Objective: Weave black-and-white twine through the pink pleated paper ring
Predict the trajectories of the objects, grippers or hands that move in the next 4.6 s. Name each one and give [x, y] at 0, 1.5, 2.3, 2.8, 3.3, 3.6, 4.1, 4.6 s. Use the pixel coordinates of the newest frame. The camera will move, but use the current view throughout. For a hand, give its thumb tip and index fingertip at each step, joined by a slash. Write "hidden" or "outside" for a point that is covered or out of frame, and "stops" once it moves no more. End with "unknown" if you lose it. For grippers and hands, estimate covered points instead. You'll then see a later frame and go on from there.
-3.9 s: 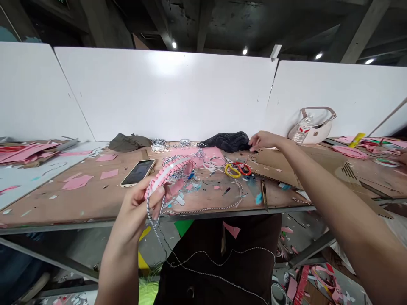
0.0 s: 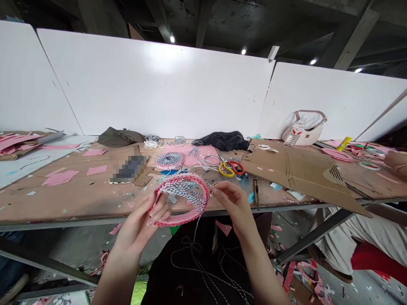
pink pleated paper ring: [182, 199] [193, 211] [193, 219] [183, 211] [194, 205] [189, 198] [189, 197] [187, 202]
black-and-white twine: [197, 237] [213, 251] [222, 231] [227, 237] [218, 251] [215, 249] [216, 245] [225, 238]
left hand: [159, 194]/[156, 209] [174, 233]/[184, 240] [174, 237]/[185, 246] [165, 227]/[181, 233] [174, 213]/[180, 198] [181, 191]/[187, 183] [177, 198]/[181, 189] [190, 213]/[184, 204]
right hand: [212, 190]/[213, 192] [237, 186]/[231, 189] [228, 171]/[224, 174] [213, 200]/[214, 198] [194, 224]/[197, 221] [198, 227]/[197, 215] [227, 239]/[210, 236] [212, 228]/[213, 221]

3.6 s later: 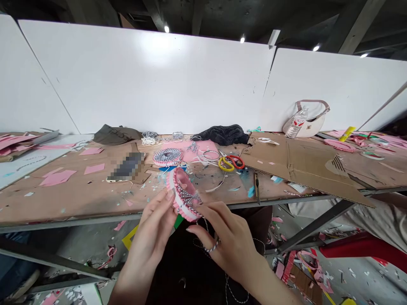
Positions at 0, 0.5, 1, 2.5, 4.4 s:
pink pleated paper ring: [185, 194] [185, 194] [182, 199] [193, 198] hidden
black-and-white twine: [213, 246] [214, 242] [222, 236] [221, 239] [225, 174]
left hand: [176, 188]/[183, 179] [172, 195]/[177, 185] [185, 210]/[179, 201] [152, 200]/[155, 183] unknown
right hand: [195, 224]/[194, 212] [225, 235]/[207, 233] [209, 225]/[209, 219] [216, 194]/[215, 187] [221, 173]/[218, 179]

